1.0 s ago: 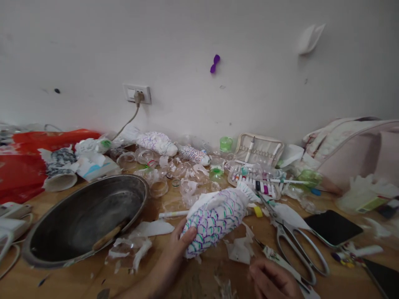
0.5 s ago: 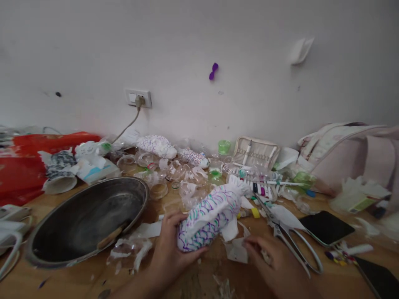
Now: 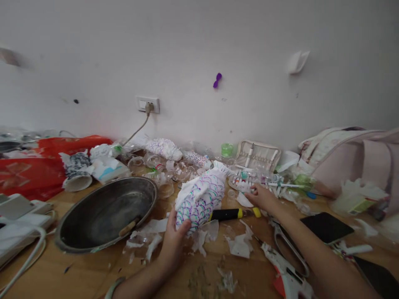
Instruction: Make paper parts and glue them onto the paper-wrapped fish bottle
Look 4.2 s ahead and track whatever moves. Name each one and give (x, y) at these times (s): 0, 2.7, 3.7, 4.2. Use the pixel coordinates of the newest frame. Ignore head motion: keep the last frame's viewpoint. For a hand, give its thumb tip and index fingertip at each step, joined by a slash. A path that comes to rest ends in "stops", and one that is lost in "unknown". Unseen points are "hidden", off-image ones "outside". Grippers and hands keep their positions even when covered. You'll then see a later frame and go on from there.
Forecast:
paper-wrapped fish bottle with colored scales: (201, 199) (222, 218) (213, 203) (210, 201)
white tissue paper piece: (240, 243) (240, 243) (239, 282) hidden
left hand: (188, 216)/(185, 205) (214, 244)/(202, 210) (196, 215)/(194, 207) (195, 212)/(196, 207)

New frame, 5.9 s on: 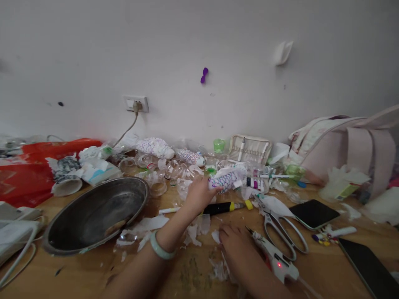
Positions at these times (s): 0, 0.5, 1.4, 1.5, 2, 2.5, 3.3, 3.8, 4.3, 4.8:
white tissue paper piece: (216, 237) (217, 237) (218, 239) (213, 243) (182, 241) (207, 262) (203, 248) (203, 241) (209, 234) (211, 242)
left hand: (219, 186)/(213, 179) (213, 235)/(219, 228) (204, 238)/(207, 232) (213, 244)/(209, 240) (179, 233)/(180, 231) outside/(217, 267) (210, 243)/(209, 228) (211, 238)/(206, 241) (209, 242)/(202, 244) (210, 254)/(206, 238)
right hand: (224, 241)/(218, 238) (228, 242)/(219, 243) (218, 235)/(217, 245) (213, 242)/(211, 255) (218, 241)/(215, 244) (220, 238)/(216, 240) (213, 239)/(210, 249) (221, 231)/(217, 241) (228, 221)/(222, 224) (219, 232)/(215, 242)

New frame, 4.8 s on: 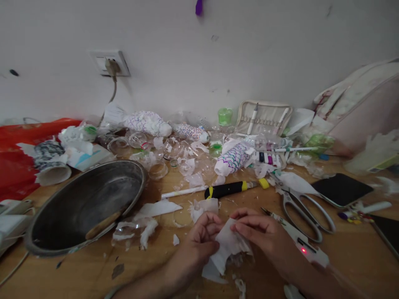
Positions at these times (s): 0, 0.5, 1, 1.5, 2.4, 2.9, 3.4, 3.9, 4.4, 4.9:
white tissue paper piece: (228, 244) (225, 255) (221, 246) (222, 240) (226, 236) (224, 232) (221, 238) (219, 240) (222, 243) (221, 249)
left hand: (225, 248)/(218, 227) (233, 248)/(220, 222) (231, 246)/(218, 219) (230, 242)/(220, 223) (220, 225)/(210, 217) (225, 231)/(209, 217) (227, 235)/(211, 221) (226, 234)/(212, 222) (224, 236)/(214, 223) (229, 235)/(219, 233)
right hand: (236, 224)/(231, 234) (229, 242)/(223, 239) (230, 235)/(228, 238) (230, 230)/(227, 218) (230, 228)/(230, 233) (231, 230)/(230, 228) (227, 237)/(230, 242) (227, 241)/(231, 242) (224, 237)/(232, 241) (226, 234)/(229, 236)

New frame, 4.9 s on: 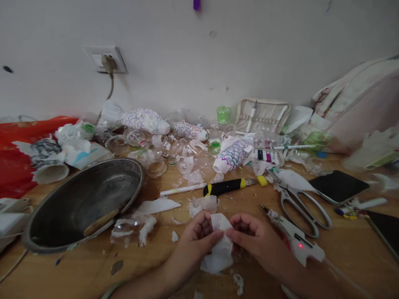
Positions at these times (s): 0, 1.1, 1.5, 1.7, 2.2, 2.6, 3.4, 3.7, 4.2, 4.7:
white tissue paper piece: (219, 244) (225, 241) (220, 253) (221, 251) (218, 243) (216, 244) (219, 241) (221, 242) (223, 232) (223, 237)
left hand: (227, 231)/(217, 229) (226, 234)/(219, 230) (229, 231)/(219, 237) (227, 233)/(219, 232) (223, 226)/(217, 224) (224, 228)/(216, 224) (227, 228)/(217, 236) (225, 226)/(220, 235) (223, 224)/(216, 227) (228, 231)/(220, 234)
right hand: (224, 230)/(228, 232) (225, 229)/(222, 227) (227, 230)/(221, 231) (228, 236)/(220, 238) (229, 240)/(216, 235) (229, 235)/(216, 237) (233, 234)/(231, 239) (232, 233)/(225, 234) (239, 226)/(225, 218) (228, 228)/(220, 230)

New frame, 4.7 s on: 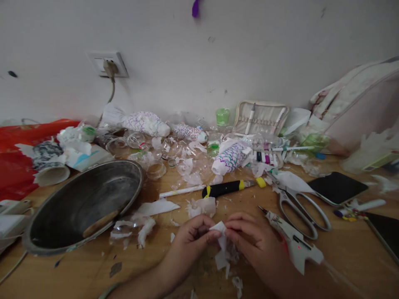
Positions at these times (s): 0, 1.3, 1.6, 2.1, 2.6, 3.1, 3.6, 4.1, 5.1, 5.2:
white tissue paper piece: (221, 238) (223, 237) (223, 236) (219, 240) (222, 241) (224, 249) (224, 242) (223, 246) (219, 230) (218, 227)
left hand: (225, 232)/(218, 236) (221, 241)/(209, 242) (223, 236)/(214, 232) (219, 224)/(213, 227) (224, 230)/(219, 235) (222, 230)/(215, 231) (226, 238)/(218, 234) (224, 231)/(218, 231) (219, 229)/(214, 220) (219, 229)/(214, 219)
right hand: (226, 230)/(218, 232) (229, 226)/(230, 232) (230, 227)/(229, 232) (227, 235)/(225, 239) (228, 229)/(226, 224) (227, 229)/(223, 231) (231, 227)/(224, 219) (227, 229)/(223, 229) (226, 230)/(219, 223) (223, 233)/(218, 226)

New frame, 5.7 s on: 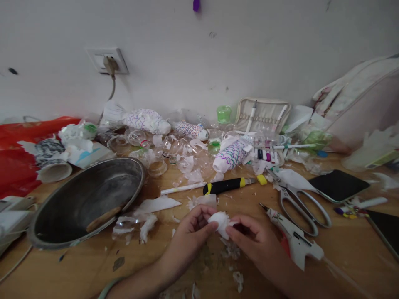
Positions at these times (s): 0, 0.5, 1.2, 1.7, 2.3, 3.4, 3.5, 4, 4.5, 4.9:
white tissue paper piece: (221, 223) (218, 222) (220, 230) (220, 231) (222, 232) (221, 229) (222, 229) (219, 223) (211, 207) (210, 204)
white hot glue gun: (297, 238) (297, 238) (297, 238) (297, 238) (297, 238) (295, 238) (295, 237) (305, 206) (280, 207) (265, 207)
left hand: (222, 222)/(216, 217) (225, 226)/(218, 219) (218, 227)/(219, 229) (224, 225)/(218, 233) (223, 227)/(224, 238) (226, 230)/(217, 224) (226, 230)/(214, 225) (221, 224)/(210, 221) (213, 208)/(204, 208) (212, 206)/(203, 205)
right hand: (226, 226)/(225, 234) (225, 227)/(215, 223) (228, 227)/(226, 238) (228, 230)/(224, 241) (229, 230)/(228, 240) unknown

